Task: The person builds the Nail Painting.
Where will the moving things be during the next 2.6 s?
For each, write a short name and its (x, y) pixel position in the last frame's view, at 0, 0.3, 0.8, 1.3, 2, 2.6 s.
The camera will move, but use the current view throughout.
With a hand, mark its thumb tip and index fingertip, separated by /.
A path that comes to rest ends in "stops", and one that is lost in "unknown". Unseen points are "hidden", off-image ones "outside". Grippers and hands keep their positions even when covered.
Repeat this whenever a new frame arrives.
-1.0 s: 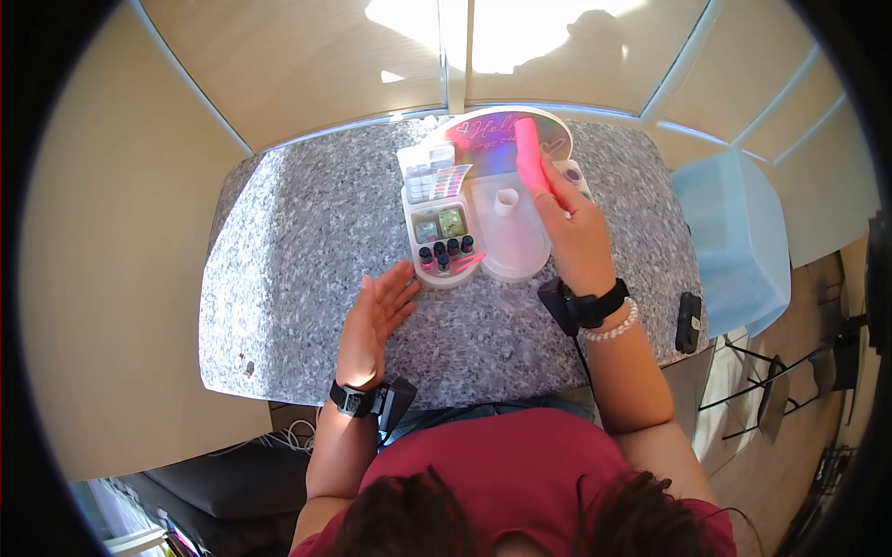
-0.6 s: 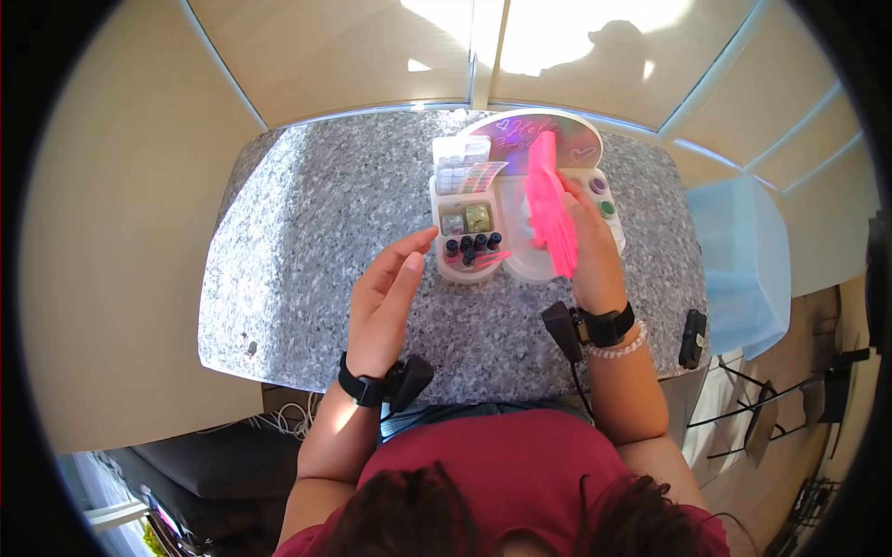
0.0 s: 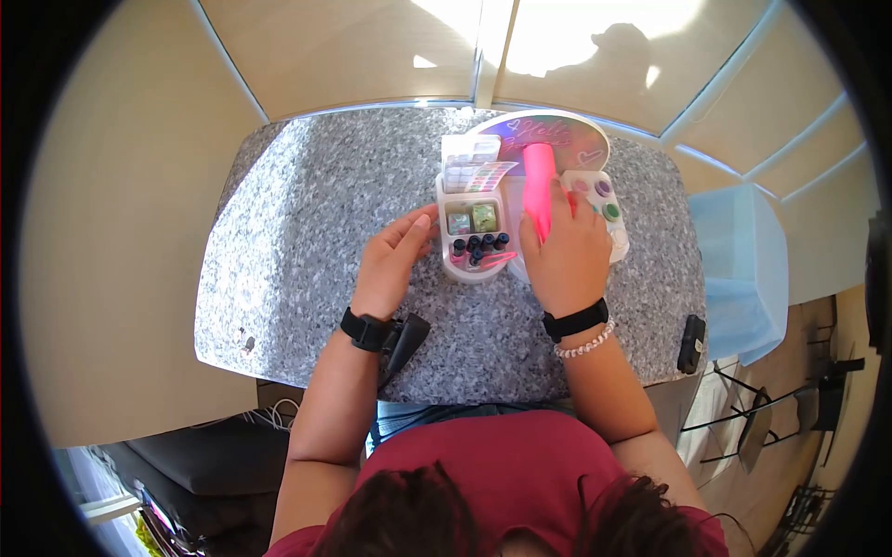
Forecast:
left hand: (422, 213)/(435, 205) (425, 217)/(436, 208) (423, 218)/(435, 208) (414, 216)/(429, 204) (338, 212)/(356, 199) (350, 207)/(363, 248)
right hand: (528, 216)/(558, 178) (529, 214)/(555, 179) (526, 221)/(552, 187) (616, 223)/(630, 196) (666, 248)/(659, 237) (666, 246)/(654, 267)

